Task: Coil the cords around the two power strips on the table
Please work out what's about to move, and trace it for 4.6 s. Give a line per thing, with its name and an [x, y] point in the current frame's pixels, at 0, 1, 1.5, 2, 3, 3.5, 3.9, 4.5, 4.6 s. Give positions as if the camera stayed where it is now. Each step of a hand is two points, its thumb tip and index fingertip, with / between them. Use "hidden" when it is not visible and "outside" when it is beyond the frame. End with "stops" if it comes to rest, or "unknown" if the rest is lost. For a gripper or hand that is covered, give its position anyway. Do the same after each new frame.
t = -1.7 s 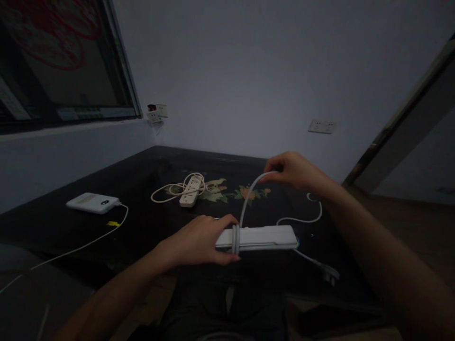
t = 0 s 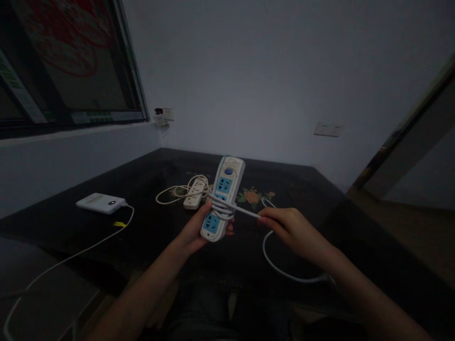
white power strip with blue sockets and cord: [223, 198] [210, 204] [203, 213] [237, 261] [239, 205] [232, 195] [225, 188] [229, 202] [230, 203]
left hand: [213, 201]/[229, 210] [192, 208]/[220, 212] [195, 217]/[224, 221] [231, 249]/[245, 236] [237, 222]/[235, 199] [227, 212]/[223, 190] [224, 207]/[217, 186] [225, 206]/[226, 196] [226, 207]/[225, 196]
right hand: [258, 219]/[258, 227] [274, 224]/[286, 237] [294, 215]/[295, 224] [269, 197]/[271, 201] [247, 207]/[249, 208] [245, 229]/[236, 224] [244, 226]/[244, 237] [248, 219]/[245, 220] [254, 217]/[250, 218]

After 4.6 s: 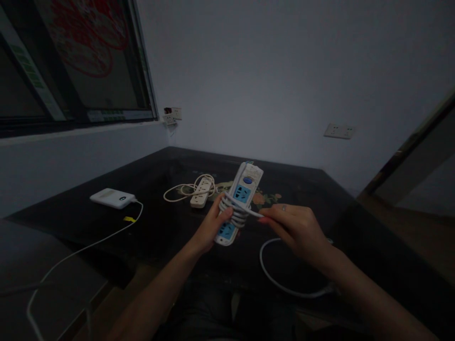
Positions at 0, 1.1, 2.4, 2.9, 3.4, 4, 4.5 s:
white power strip with blue sockets and cord: [238, 203] [243, 206] [245, 215] [245, 216] stops
left hand: [234, 207]/[232, 196] [235, 212]/[238, 202] [236, 219]/[240, 211] [237, 221]/[241, 209] [237, 222]/[240, 210] [238, 224]/[240, 207] [238, 226]/[240, 209]
right hand: [263, 218]/[258, 219] [270, 233]/[268, 231] [275, 224]/[272, 224] [266, 240]/[264, 238] [273, 241]/[269, 238] [276, 238]/[271, 238] [268, 255]/[265, 251]

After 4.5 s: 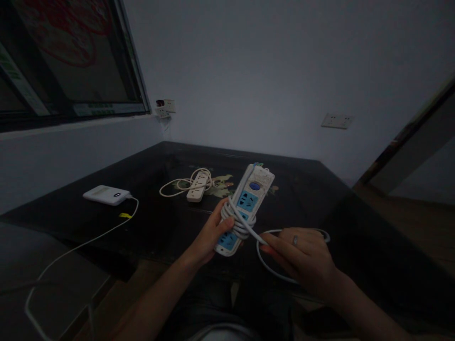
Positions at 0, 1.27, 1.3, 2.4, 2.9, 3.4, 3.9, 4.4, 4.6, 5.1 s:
white power strip with blue sockets and cord: [244, 210] [240, 209] [239, 209] [221, 195] [211, 202] [252, 232] [247, 183] [237, 167] [230, 162] [228, 173]
left hand: [235, 218]/[237, 202] [230, 213]/[242, 215] [228, 212]/[241, 216] [199, 196]/[227, 208] [177, 205]/[217, 230] [241, 247]/[243, 220] [241, 201]/[233, 179] [233, 190]/[225, 157] [229, 186]/[221, 158] [220, 178]/[225, 167]
right hand: [265, 246]/[262, 242] [270, 231]/[279, 249] [273, 232]/[282, 250] [300, 202]/[303, 211] [291, 189]/[289, 192] [263, 166]/[268, 166] [268, 204]/[265, 209] [259, 237]/[260, 250] [270, 211]/[270, 223] [269, 209]/[261, 218]

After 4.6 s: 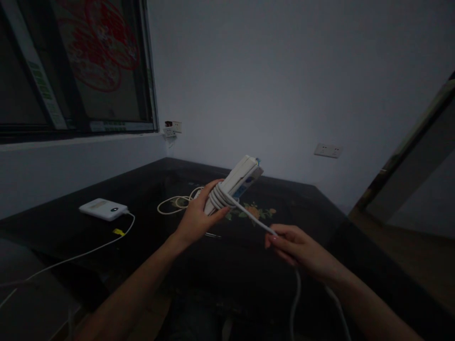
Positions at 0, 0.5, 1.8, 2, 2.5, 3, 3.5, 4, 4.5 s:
white power strip with blue sockets and cord: [232, 187] [229, 198] [242, 240] [232, 240] [216, 227] [238, 286] [251, 230] [239, 200] [230, 191]
left hand: [229, 209]/[223, 182] [222, 202]/[226, 191] [217, 236]/[246, 240] unknown
right hand: [267, 236]/[266, 249] [266, 234]/[258, 243] [271, 263]/[274, 271] [288, 246]/[293, 252] [297, 232]/[299, 240] [297, 185]/[306, 197] [264, 172]/[268, 181] [246, 208]/[247, 222] [249, 244]/[244, 250]

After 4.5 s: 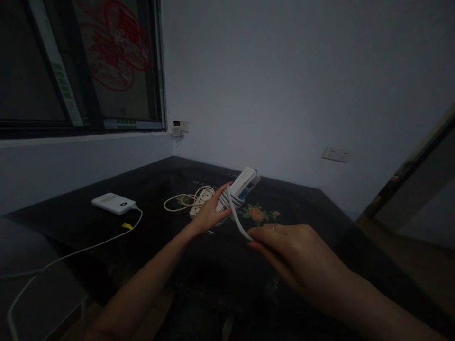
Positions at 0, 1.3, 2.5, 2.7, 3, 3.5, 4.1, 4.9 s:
white power strip with blue sockets and cord: [237, 190] [226, 214] [258, 274] [261, 249] [256, 234] [249, 220] [244, 236] [256, 282]
left hand: [234, 209]/[231, 184] [202, 211]/[233, 234] [247, 287]/[263, 251] [250, 270]/[256, 237] [247, 253]/[244, 221] [245, 240]/[240, 211] [238, 238]/[244, 221] [241, 283]/[263, 264]
right hand: [255, 243]/[250, 248] [286, 228]/[290, 240] [280, 208]/[278, 210] [273, 203]/[272, 204] [266, 209]/[265, 210] [261, 238]/[256, 235] [276, 251]/[274, 260] [267, 253]/[262, 252]

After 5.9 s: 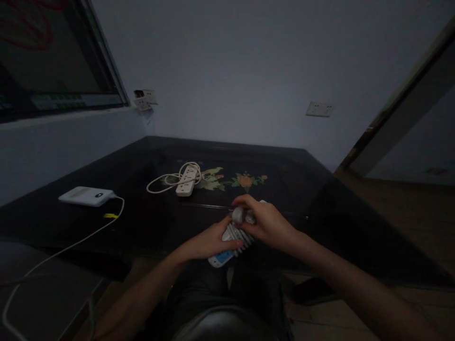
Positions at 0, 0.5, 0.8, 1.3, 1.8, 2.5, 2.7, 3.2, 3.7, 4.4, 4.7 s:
white power strip with blue sockets and cord: [237, 236] [237, 224] [236, 225] [236, 222] [237, 224] [237, 222] [237, 220] [237, 216] [235, 204] [245, 217] [250, 223]
left hand: [242, 244]/[243, 223] [239, 229]/[239, 201] [240, 231]/[237, 203] [240, 230]/[237, 199] [242, 228]/[238, 203] [241, 221]/[236, 203] [241, 220]/[236, 203] [240, 218]/[234, 198] [233, 220]/[231, 195] [236, 232]/[238, 207] [238, 240]/[244, 213]
right hand: [240, 222]/[233, 207] [257, 208]/[239, 206] [253, 217]/[244, 208] [251, 213]/[242, 213] [253, 210]/[243, 205] [250, 205]/[242, 201] [252, 206]/[243, 201] [248, 201]/[240, 197] [242, 210]/[240, 200] [240, 192]/[235, 187] [237, 190]/[232, 187]

